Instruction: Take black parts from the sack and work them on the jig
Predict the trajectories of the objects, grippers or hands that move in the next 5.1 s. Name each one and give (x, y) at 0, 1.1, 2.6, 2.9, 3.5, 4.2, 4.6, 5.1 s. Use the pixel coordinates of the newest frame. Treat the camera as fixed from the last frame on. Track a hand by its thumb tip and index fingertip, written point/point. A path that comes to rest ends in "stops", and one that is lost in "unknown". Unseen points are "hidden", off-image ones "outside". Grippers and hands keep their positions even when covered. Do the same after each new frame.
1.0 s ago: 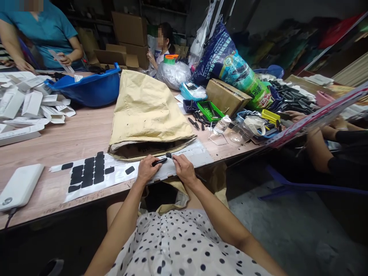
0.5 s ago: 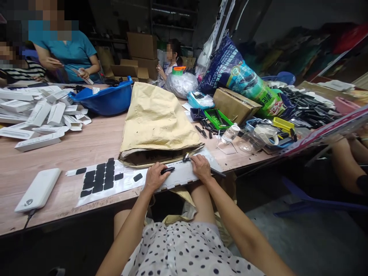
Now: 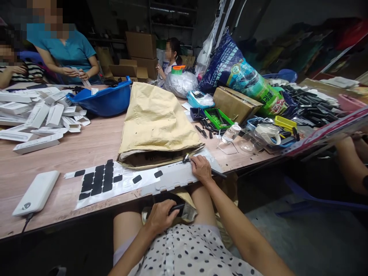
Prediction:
small hammer with black handle: (187, 159) (186, 159) (175, 164) (179, 163) (183, 159) stops
long black plastic part: hidden (140, 159) (167, 170) (168, 170) (167, 171) hidden hidden hidden
left hand: (175, 208)/(176, 208) (145, 159)/(142, 159) (167, 172)/(168, 170) (167, 172)/(168, 170) (168, 172)/(167, 171) (170, 185)/(171, 187) unknown
right hand: (192, 161)/(189, 158) (190, 161)/(188, 158) (179, 170)/(174, 164) (183, 168)/(178, 162) (187, 162)/(185, 159) stops

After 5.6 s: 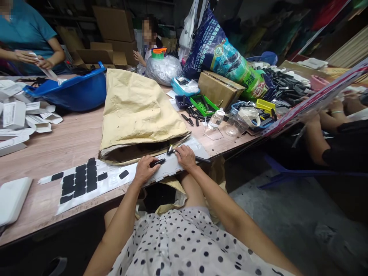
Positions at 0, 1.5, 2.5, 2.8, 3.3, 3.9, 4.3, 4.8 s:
small hammer with black handle: (171, 150) (174, 149) (173, 149) (172, 150) (172, 149) (173, 149) (162, 156) (163, 157)
long black plastic part: hidden hidden hidden hidden (135, 152) (156, 162) stops
left hand: (158, 164)/(158, 161) (160, 165)/(160, 162) (162, 185)/(164, 185) (140, 149)/(139, 150) (138, 153)/(136, 152) (155, 164)/(156, 161) stops
right hand: (175, 152)/(173, 151) (178, 151)/(176, 149) (177, 151)/(175, 149) (177, 151)/(175, 149) (177, 152)/(175, 149) (177, 151)/(176, 150) (167, 160)/(162, 157) (168, 160)/(164, 157)

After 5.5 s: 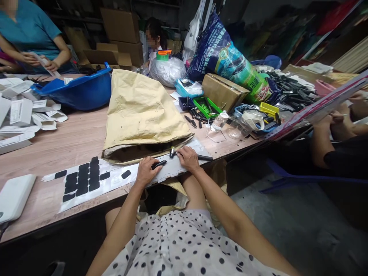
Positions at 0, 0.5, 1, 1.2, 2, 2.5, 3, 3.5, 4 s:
small hammer with black handle: (173, 153) (172, 152) (172, 153) (172, 152) (171, 153) (167, 155) (162, 159) (171, 152) (173, 153)
long black plastic part: (159, 164) (169, 187) hidden hidden hidden hidden hidden hidden hidden
left hand: (160, 165)/(159, 163) (166, 187)/(169, 186) (164, 189)/(165, 190) (152, 155)/(153, 153) (157, 166)/(157, 163) stops
right hand: (177, 154)/(175, 152) (177, 154)/(175, 152) (177, 154)/(175, 152) (177, 154)/(175, 152) (177, 154)/(175, 152) (172, 159)/(167, 156) (166, 163)/(162, 160) (176, 154)/(173, 153) (178, 154)/(176, 152)

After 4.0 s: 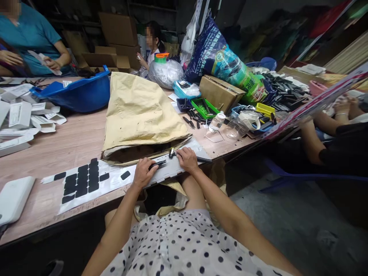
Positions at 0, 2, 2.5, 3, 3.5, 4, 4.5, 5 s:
small hammer with black handle: (172, 153) (171, 153) (171, 153) (171, 153) (171, 154) (158, 163) (167, 153) (172, 154)
long black plastic part: hidden hidden hidden (148, 159) (156, 165) (152, 165) (156, 164) (156, 166)
left hand: (156, 165)/(156, 165) (146, 153)/(145, 156) (141, 156)/(136, 154) (148, 160)/(148, 158) (155, 166)/(156, 164) (155, 167)/(156, 165) (155, 167)/(156, 164) (158, 166)/(156, 165)
right hand: (177, 155)/(175, 153) (176, 155)/(174, 153) (176, 155)/(174, 153) (176, 155)/(174, 153) (175, 155)/(173, 154) (164, 164)/(159, 160) (171, 158)/(166, 153) (177, 155)/(174, 153)

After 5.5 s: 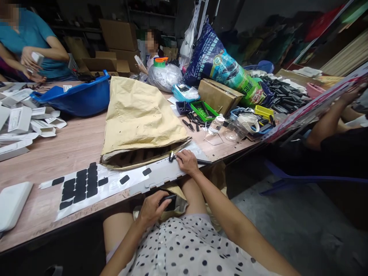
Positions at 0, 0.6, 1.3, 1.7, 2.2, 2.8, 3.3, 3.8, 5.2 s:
small hammer with black handle: (172, 157) (172, 156) (172, 157) (172, 157) (160, 161) (165, 160) (172, 156) stops
long black plastic part: hidden hidden (153, 164) (156, 168) (155, 168) (156, 168) (156, 168) (168, 199) hidden
left hand: (167, 197)/(168, 196) (149, 167)/(150, 166) (153, 165)/(152, 164) (155, 169)/(155, 167) (156, 170)/(156, 168) (155, 170)/(156, 168) (156, 170)/(156, 168) (166, 199)/(168, 197) (146, 159)/(144, 159)
right hand: (177, 158)/(175, 156) (176, 158)/(174, 156) (176, 158)/(175, 156) (176, 157)/(174, 156) (164, 165)/(159, 162) (169, 163)/(165, 161) (176, 157)/(173, 155) stops

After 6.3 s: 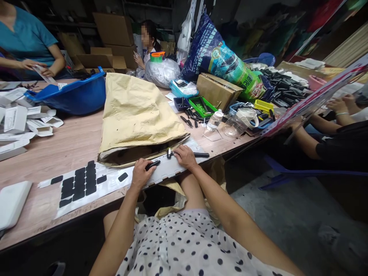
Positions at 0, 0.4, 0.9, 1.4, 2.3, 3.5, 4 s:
small hammer with black handle: (170, 153) (168, 152) (156, 163) (162, 159) (169, 156) stops
long black plastic part: (153, 164) (154, 165) (151, 165) (154, 165) (157, 171) hidden hidden
left hand: (153, 166)/(153, 164) (155, 166)/(155, 164) (155, 166)/(156, 165) (155, 166)/(156, 164) (158, 173)/(158, 172) (131, 156)/(131, 155) (156, 165)/(158, 159)
right hand: (174, 154)/(172, 153) (172, 155)/(168, 153) (160, 165)/(156, 163) (166, 161)/(162, 159) (173, 155)/(170, 154) stops

